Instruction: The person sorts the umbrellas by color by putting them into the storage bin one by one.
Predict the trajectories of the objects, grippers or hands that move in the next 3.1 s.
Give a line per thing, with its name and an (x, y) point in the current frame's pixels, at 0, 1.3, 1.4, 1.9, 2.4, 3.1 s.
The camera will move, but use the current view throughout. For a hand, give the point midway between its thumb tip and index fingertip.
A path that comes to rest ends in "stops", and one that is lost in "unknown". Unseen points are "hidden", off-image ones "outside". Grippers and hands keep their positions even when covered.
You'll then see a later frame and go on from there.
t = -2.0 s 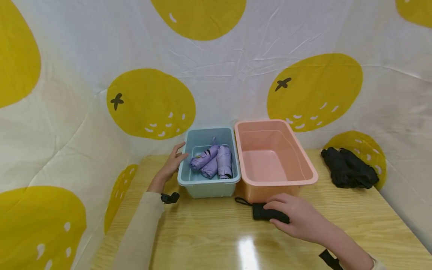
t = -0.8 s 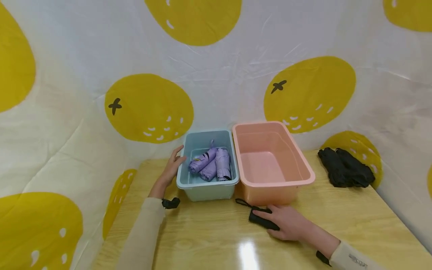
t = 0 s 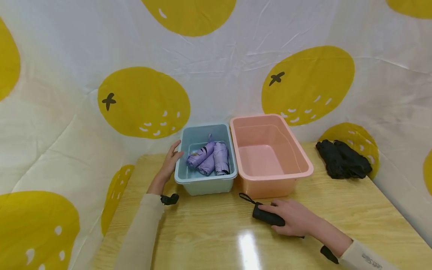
small black folded umbrella: (277, 220) (321, 194) (320, 191) (320, 191) (336, 171) (313, 126)
right hand: (265, 220) (312, 185) (311, 184) (311, 185) (326, 163) (303, 120)

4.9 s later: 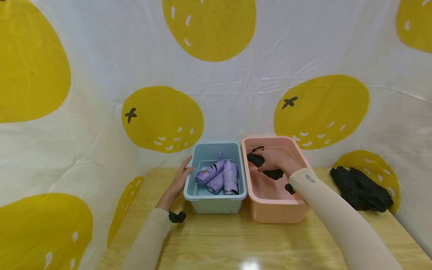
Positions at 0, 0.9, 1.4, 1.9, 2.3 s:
small black folded umbrella: (265, 166) (264, 173) stops
right hand: (253, 165) (252, 171) (252, 174) (263, 157) (285, 135)

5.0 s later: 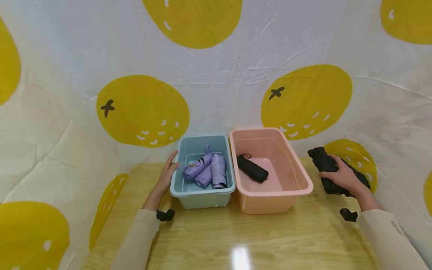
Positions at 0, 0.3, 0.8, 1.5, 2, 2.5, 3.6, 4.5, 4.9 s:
bulky black folded umbrella: (328, 171) (320, 157) (293, 140) (270, 143) (263, 145) (259, 150) hidden (258, 164) (258, 164)
right hand: (326, 164) (317, 149) (287, 132) (263, 136) (255, 140) (248, 148) unknown

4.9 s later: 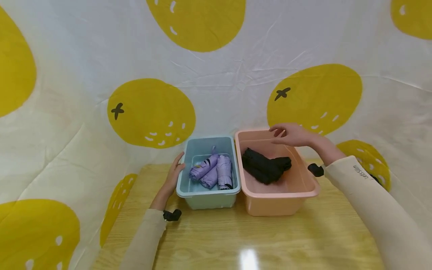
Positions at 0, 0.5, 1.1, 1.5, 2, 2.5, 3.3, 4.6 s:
slim black folded umbrella: (375, 179) (375, 179) (375, 179) (362, 172) (353, 173) (342, 163) (316, 145) (266, 153)
right hand: (271, 138) (307, 140) (347, 159) (355, 169) (351, 171) (338, 159) (309, 142) (254, 150)

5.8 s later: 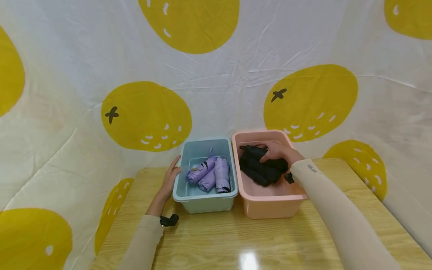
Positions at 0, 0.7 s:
right hand: (257, 154) (259, 140)

